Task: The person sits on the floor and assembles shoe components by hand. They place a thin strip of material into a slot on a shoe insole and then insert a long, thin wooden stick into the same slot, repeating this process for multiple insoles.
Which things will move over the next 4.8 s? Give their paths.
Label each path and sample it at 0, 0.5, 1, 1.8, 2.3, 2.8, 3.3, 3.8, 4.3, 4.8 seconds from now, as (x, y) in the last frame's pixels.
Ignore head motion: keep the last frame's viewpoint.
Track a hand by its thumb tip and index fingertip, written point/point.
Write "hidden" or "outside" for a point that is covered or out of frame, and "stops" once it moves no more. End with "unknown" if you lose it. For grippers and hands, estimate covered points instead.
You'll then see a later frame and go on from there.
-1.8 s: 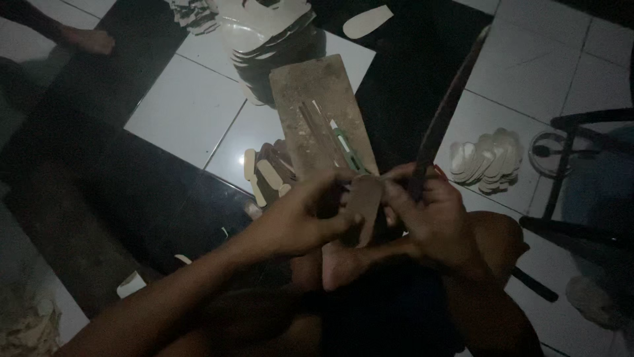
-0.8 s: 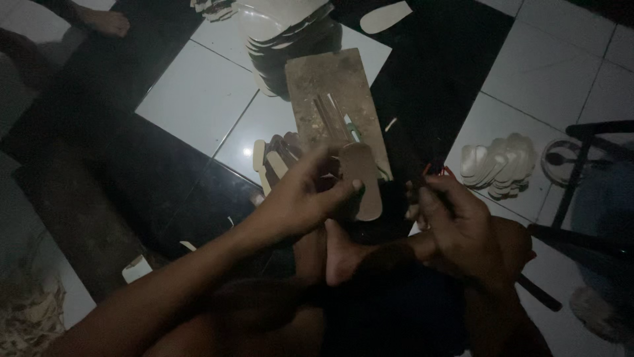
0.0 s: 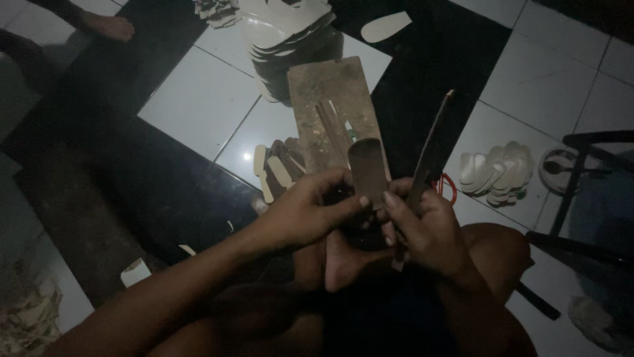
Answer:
small brown insole piece: (369, 173) (375, 206) (360, 193) (357, 199) (359, 206) (363, 177) (381, 193) (361, 169) (365, 174) (366, 179)
long thin brown strip: (425, 164) (427, 174) (397, 174) (381, 179) (375, 179) (402, 200) (446, 166) (392, 176) (397, 166) (395, 190)
left hand: (364, 203)/(367, 197) (363, 206)/(366, 190) (353, 192)/(350, 176) (352, 184)/(350, 174) (355, 190)/(358, 182) (346, 165)/(344, 155) (369, 225)/(368, 216) (357, 205)/(361, 194) (361, 205)/(366, 200) (361, 214)/(367, 198)
right hand: (390, 199)/(381, 200) (398, 190)/(393, 188) (413, 192)/(404, 183) (389, 188)/(390, 172) (377, 191)/(382, 176) (375, 213)/(380, 189) (412, 169)/(403, 173) (373, 186)/(374, 172) (382, 174)/(375, 164) (378, 174)/(374, 145)

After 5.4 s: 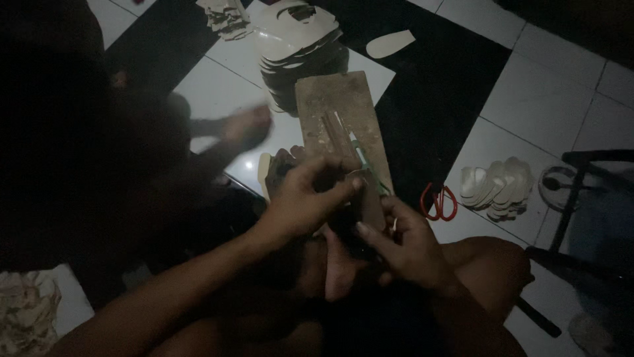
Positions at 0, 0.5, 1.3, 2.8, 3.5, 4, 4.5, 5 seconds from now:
small brown insole piece: (369, 201) (361, 216) (365, 228) (361, 202) (365, 213) (375, 221) (384, 212) (388, 201)
long thin brown strip: (394, 225) (386, 197) (371, 203) (372, 197) hidden hidden hidden hidden
left hand: (353, 188)/(354, 176) (364, 207)/(364, 198) (365, 221)/(369, 218) (365, 213)/(372, 200) (361, 207)/(371, 189) (373, 215)/(376, 208) (377, 218)/(383, 206) (366, 216)/(383, 193)
right hand: (365, 230)/(364, 216) (398, 208)/(395, 197) (382, 220)/(377, 200) (385, 207)/(381, 201) (390, 212)/(382, 193) (391, 220)/(381, 216) (394, 219)/(393, 206) (401, 215)/(405, 195)

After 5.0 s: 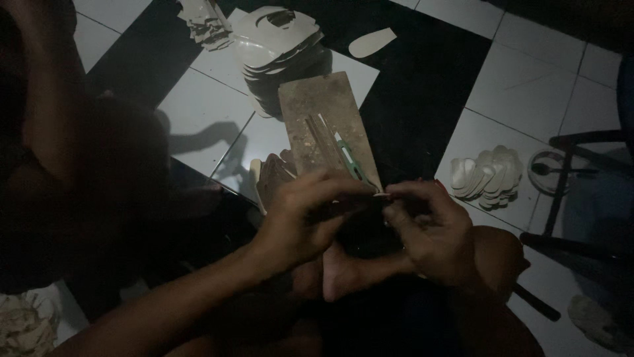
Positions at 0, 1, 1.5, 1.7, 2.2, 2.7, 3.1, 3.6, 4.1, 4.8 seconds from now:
small brown insole piece: (374, 197) (393, 236) (364, 202) (373, 189) (362, 170) (367, 177) (370, 177) (371, 180) (360, 161) (360, 163)
long thin brown strip: hidden (379, 282) (391, 242) (397, 224) (382, 203) (301, 174) (295, 175) (301, 170) stops
left hand: (353, 214)/(368, 190) (372, 239)/(392, 228) (358, 243)/(380, 226) (356, 239)/(375, 214) (352, 208)/(355, 190) (361, 209)/(364, 199) (365, 212)/(366, 206) (360, 211)/(363, 202) (349, 193)/(354, 187) (351, 199)/(350, 194)
right hand: (389, 210)/(391, 191) (409, 229)/(406, 222) (438, 219)/(416, 200) (394, 234)/(387, 216) (383, 221)/(384, 207) (380, 206)/(385, 198) (376, 211)/(384, 201) (374, 204)/(374, 198) (373, 199)/(374, 185) (366, 215)/(370, 201)

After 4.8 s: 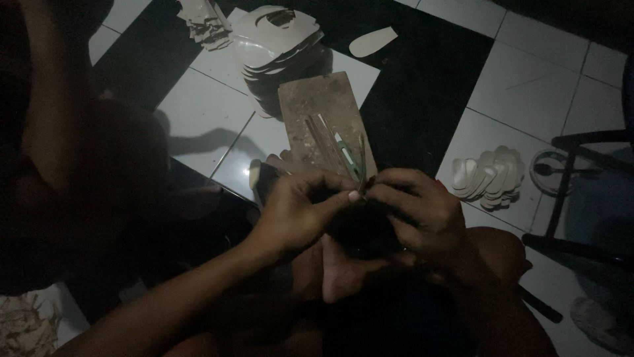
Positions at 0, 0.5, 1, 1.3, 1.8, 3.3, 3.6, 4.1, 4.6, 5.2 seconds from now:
small brown insole piece: (361, 164) (352, 162) (370, 158) (354, 154) (379, 208) (366, 190) (369, 195) (382, 207) (373, 190) (378, 202)
long thin brown strip: (302, 171) (305, 166) (376, 107) (300, 162) (377, 273) (378, 275) (395, 274) (373, 278) (319, 288) (340, 278)
left hand: (351, 200)/(350, 195) (346, 189)/(350, 187) (346, 190)/(351, 191) (345, 184)/(350, 177) (365, 213)/(370, 203) (361, 199)/(364, 192) (367, 201)/(370, 196) (365, 216)/(368, 204) (358, 203)/(364, 184) (364, 213)/(361, 186)
right hand: (366, 216)/(371, 202) (373, 199)/(367, 179) (362, 210)/(349, 194) (372, 195)/(374, 179) (390, 195)/(378, 195) (378, 198)/(366, 197) (381, 199)/(369, 199) (396, 196)/(381, 192) (386, 197)/(376, 185) (380, 223)/(379, 201)

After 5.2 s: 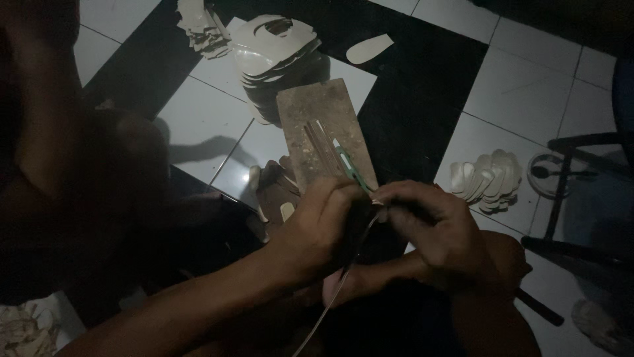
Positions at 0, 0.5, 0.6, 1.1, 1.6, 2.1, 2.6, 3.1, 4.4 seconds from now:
small brown insole piece: (376, 206) (374, 208) (375, 211) (372, 229) (384, 231) (395, 239) (391, 236) (395, 243) (406, 249)
long thin brown strip: (340, 283) (354, 284) (377, 283) (369, 283) (388, 295) (417, 301) (400, 298) (388, 301) (411, 315)
left hand: (363, 218)/(359, 191) (364, 213)/(367, 203) (370, 214)/(375, 209) (363, 215)/(365, 204) (378, 234)/(381, 225) (379, 255)/(386, 230) (378, 243)/(384, 223) (375, 258)/(384, 234) (374, 261)/(395, 233)
right hand: (378, 227)/(377, 205) (380, 222)/(376, 210) (381, 216)/(374, 215) (400, 210)/(382, 218) (393, 233)/(381, 230) (382, 255)/(387, 222) (391, 253)/(386, 246) (397, 239)/(391, 232) (410, 244)/(401, 235)

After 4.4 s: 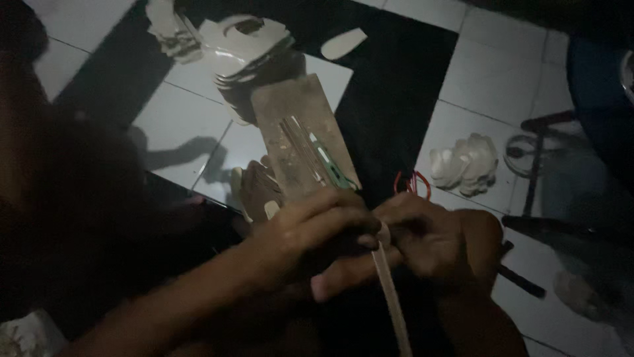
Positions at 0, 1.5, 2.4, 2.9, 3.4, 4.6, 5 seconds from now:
small brown insole piece: (383, 234) (377, 227) (369, 202) (365, 196) (366, 201) (371, 223) (369, 220)
long thin brown strip: (391, 297) (368, 294) (329, 281) (329, 267) (488, 208) (434, 181) (429, 175)
left hand: (353, 249)/(370, 220) (348, 239)/(370, 211) (358, 212)/(352, 188) (346, 199)/(342, 190) (339, 214)/(342, 206) (343, 206)/(343, 200) (344, 201)/(344, 200)
right hand: (388, 229)/(379, 222) (383, 221)/(372, 208) (363, 224)/(393, 196) (367, 214)/(379, 190) (383, 199)/(386, 183) (391, 184)/(363, 189) (386, 196)/(363, 187)

